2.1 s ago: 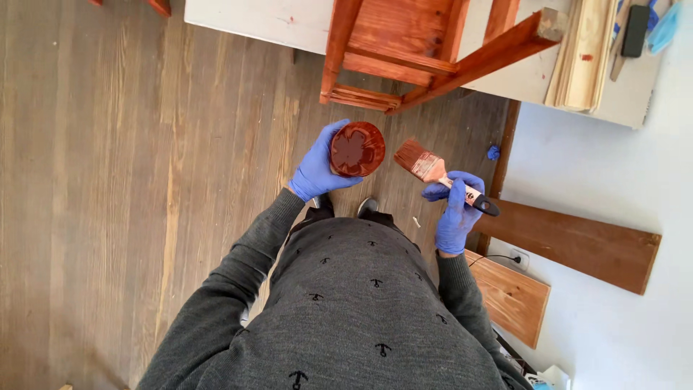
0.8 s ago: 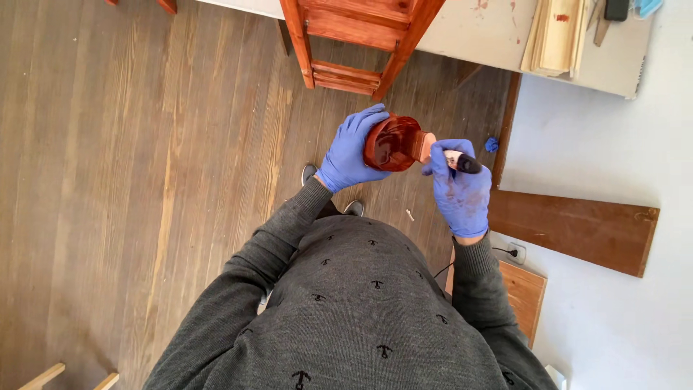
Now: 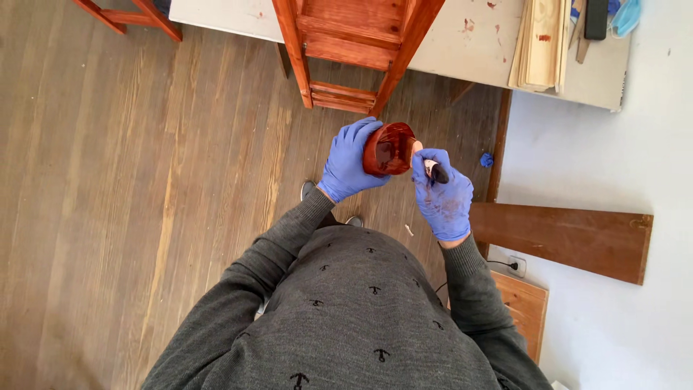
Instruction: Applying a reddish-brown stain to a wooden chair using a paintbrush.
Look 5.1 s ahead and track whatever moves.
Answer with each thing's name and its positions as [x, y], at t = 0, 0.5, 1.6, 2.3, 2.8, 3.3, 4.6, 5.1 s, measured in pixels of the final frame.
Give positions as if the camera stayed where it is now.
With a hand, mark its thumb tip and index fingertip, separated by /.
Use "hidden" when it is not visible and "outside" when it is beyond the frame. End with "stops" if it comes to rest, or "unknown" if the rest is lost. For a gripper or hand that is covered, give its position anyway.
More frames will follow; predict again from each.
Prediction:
plastic cup of reddish-brown stain: [389, 149] [391, 155] [254, 167] [239, 138] [268, 115] [272, 108] [279, 107] [281, 106]
paintbrush with black-tipped handle: [423, 160] [422, 164] [276, 190] [282, 130] [295, 110] [318, 117] [307, 104] [302, 97]
left hand: [390, 175]/[382, 124] [390, 182]/[386, 130] [264, 198]/[244, 144] [250, 166]/[232, 115] [268, 133]/[266, 98] [274, 129]/[268, 92] [284, 125]/[277, 93] [286, 124]/[278, 92]
right hand: [413, 158]/[418, 159] [414, 164]/[418, 165] [302, 198]/[280, 201] [278, 152]/[281, 142] [298, 126]/[293, 118] [325, 127]/[323, 120] [303, 112]/[307, 108] [296, 103]/[299, 101]

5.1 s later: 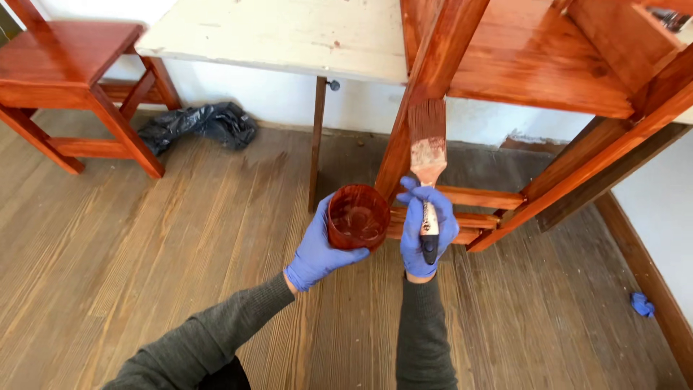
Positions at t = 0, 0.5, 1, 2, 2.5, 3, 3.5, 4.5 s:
plastic cup of reddish-brown stain: [357, 219] [360, 217] [345, 212] [352, 215] [356, 222] [355, 226] [353, 218] [348, 209]
paintbrush with black-tipped handle: [429, 182] [455, 153] [406, 223] [402, 224] [433, 201] [413, 219] [411, 198] [419, 199]
left hand: [373, 256]/[347, 192] [375, 254]/[349, 192] [361, 239]/[333, 191] [369, 246]/[341, 193] [374, 255]/[349, 200] [366, 252]/[349, 203] [362, 245]/[343, 195] [361, 240]/[338, 187]
right hand: [412, 198]/[415, 195] [433, 174]/[438, 163] [401, 240]/[401, 231] [392, 230]/[389, 229] [423, 217]/[416, 208] [405, 227]/[404, 227] [397, 210]/[399, 201] [405, 213]/[406, 207]

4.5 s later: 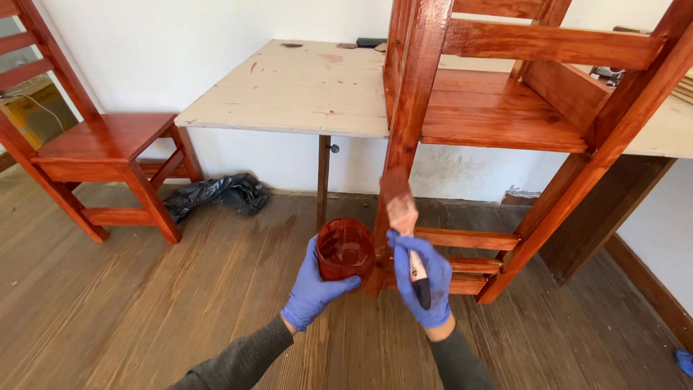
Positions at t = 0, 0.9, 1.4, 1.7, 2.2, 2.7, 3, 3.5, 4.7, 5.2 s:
plastic cup of reddish-brown stain: [345, 251] [341, 264] [338, 263] [338, 264] [337, 267] [340, 271] [342, 276] [343, 277] [344, 279] [347, 284]
paintbrush with black-tipped handle: [407, 235] [404, 236] [404, 257] [398, 262] [401, 252] [403, 273] [397, 275] [395, 278] [391, 308] [409, 302]
left hand: [358, 280]/[336, 232] [360, 292]/[334, 242] [357, 292]/[329, 242] [359, 294]/[332, 243] [357, 296]/[330, 246] [359, 303]/[332, 251] [360, 307]/[333, 255] [363, 311]/[336, 257] [362, 312]/[337, 261] [363, 318]/[339, 265]
right hand: [395, 249]/[395, 242] [393, 246]/[389, 238] [394, 264]/[391, 261] [389, 269]/[387, 264] [388, 262]/[392, 258] [389, 285]/[395, 280] [386, 288]/[393, 282] [382, 293]/[389, 286] [384, 328]/[386, 318] [403, 313]/[404, 312]

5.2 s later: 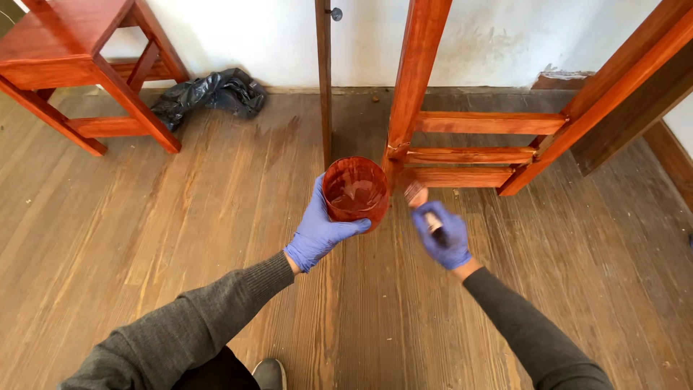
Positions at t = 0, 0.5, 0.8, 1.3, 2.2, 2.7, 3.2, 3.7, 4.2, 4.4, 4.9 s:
plastic cup of reddish-brown stain: [355, 192] [368, 198] [373, 199] [374, 207] [346, 197] [343, 200] [348, 203] stops
paintbrush with black-tipped handle: [422, 206] [448, 172] [441, 169] [457, 169] [394, 219] [405, 199] [391, 223] [390, 221] [391, 227] [389, 230] [428, 208]
left hand: [375, 225]/[346, 172] [387, 235]/[360, 175] [390, 233]/[365, 178] [390, 242]/[368, 186] [367, 223]/[336, 181] [365, 227]/[335, 183] [368, 232]/[341, 188] stops
right hand: [415, 217]/[417, 216] [444, 176]/[443, 178] [432, 174]/[430, 176] [450, 175]/[450, 172] [393, 244]/[392, 239] [399, 213]/[400, 208] [390, 241]/[388, 238] [385, 235]/[386, 230] [385, 244]/[385, 234] [393, 250]/[388, 240] [422, 226]/[420, 219]

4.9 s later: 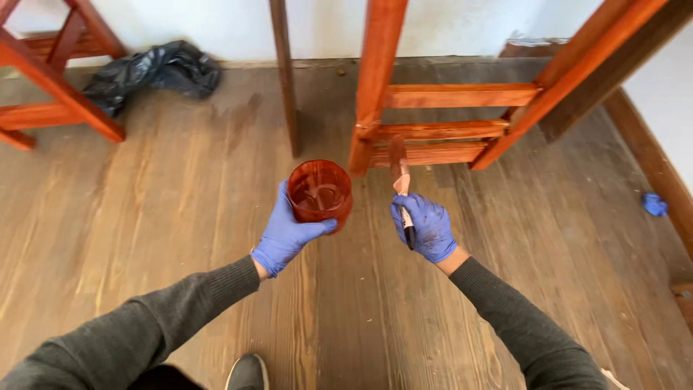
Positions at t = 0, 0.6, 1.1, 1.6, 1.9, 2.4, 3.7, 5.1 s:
plastic cup of reddish-brown stain: [319, 194] [392, 241] [377, 230] [374, 216] [372, 209] [375, 211] [488, 169] [448, 70]
paintbrush with black-tipped handle: [403, 192] [427, 179] [478, 172] [440, 178] [477, 174] [464, 175] [556, 182] outside
left hand: [342, 227]/[312, 179] [398, 271]/[386, 219] [386, 265]/[372, 212] [382, 250]/[370, 200] [382, 242]/[368, 194] [381, 239]/[372, 191] [486, 202]/[494, 140] [454, 97]/[442, 36]
right hand: [397, 210]/[395, 204] [427, 185]/[422, 183] [472, 178]/[472, 176] [435, 187]/[433, 184] [468, 183]/[468, 178] [455, 183]/[457, 177] [546, 175]/[536, 191] outside

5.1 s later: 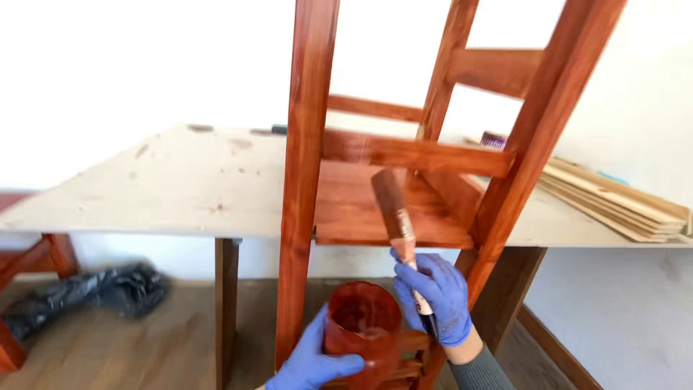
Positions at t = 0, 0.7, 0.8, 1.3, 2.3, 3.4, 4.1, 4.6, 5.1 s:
plastic cup of reddish-brown stain: [363, 328] [362, 302] [388, 344] outside outside outside outside outside outside
paintbrush with black-tipped handle: [407, 251] [474, 271] [492, 314] outside outside outside outside outside outside
left hand: [367, 358]/[358, 297] [361, 340]/[356, 273] [388, 385]/[377, 307] outside/[402, 375] outside/[400, 374] outside outside outside outside
right hand: [399, 279]/[400, 269] [462, 290]/[462, 281] [493, 325]/[491, 325] outside outside outside outside outside outside

